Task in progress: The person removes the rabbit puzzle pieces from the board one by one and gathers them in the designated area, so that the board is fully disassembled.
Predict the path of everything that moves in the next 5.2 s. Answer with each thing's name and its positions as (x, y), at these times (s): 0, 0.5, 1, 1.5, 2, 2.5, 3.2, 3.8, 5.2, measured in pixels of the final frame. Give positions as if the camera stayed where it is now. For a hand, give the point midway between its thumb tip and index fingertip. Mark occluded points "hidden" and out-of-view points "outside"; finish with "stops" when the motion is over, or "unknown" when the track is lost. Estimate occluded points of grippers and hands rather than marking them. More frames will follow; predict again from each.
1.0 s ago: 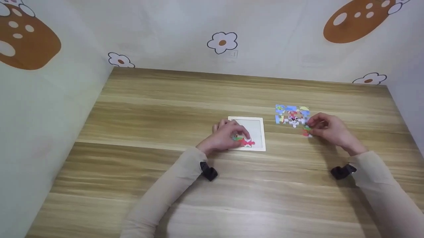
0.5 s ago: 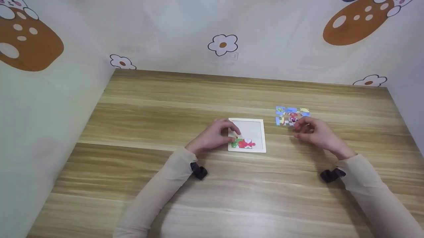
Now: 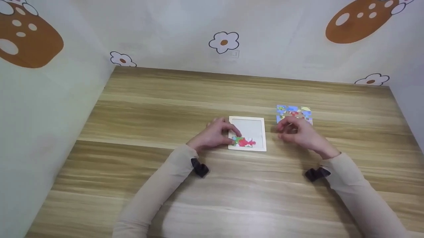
red puzzle piece: (247, 142) (247, 142) (248, 135) (247, 134) (247, 135) (250, 131) (275, 126) (291, 124) (295, 132)
left hand: (235, 142) (236, 135) stops
right hand: (275, 135) (256, 133) (251, 134) (249, 135) (250, 136) (254, 132) (279, 125) (295, 123) (297, 130)

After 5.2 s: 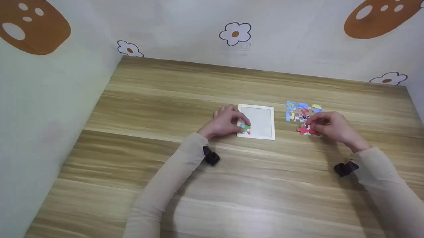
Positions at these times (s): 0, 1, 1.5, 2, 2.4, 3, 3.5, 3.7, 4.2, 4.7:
left hand: (243, 131) (243, 131) (240, 126) (239, 118) stops
right hand: (307, 128) (307, 129) (296, 134) (274, 130) (259, 130) (247, 131) (247, 130) (249, 129) (248, 128) (253, 127)

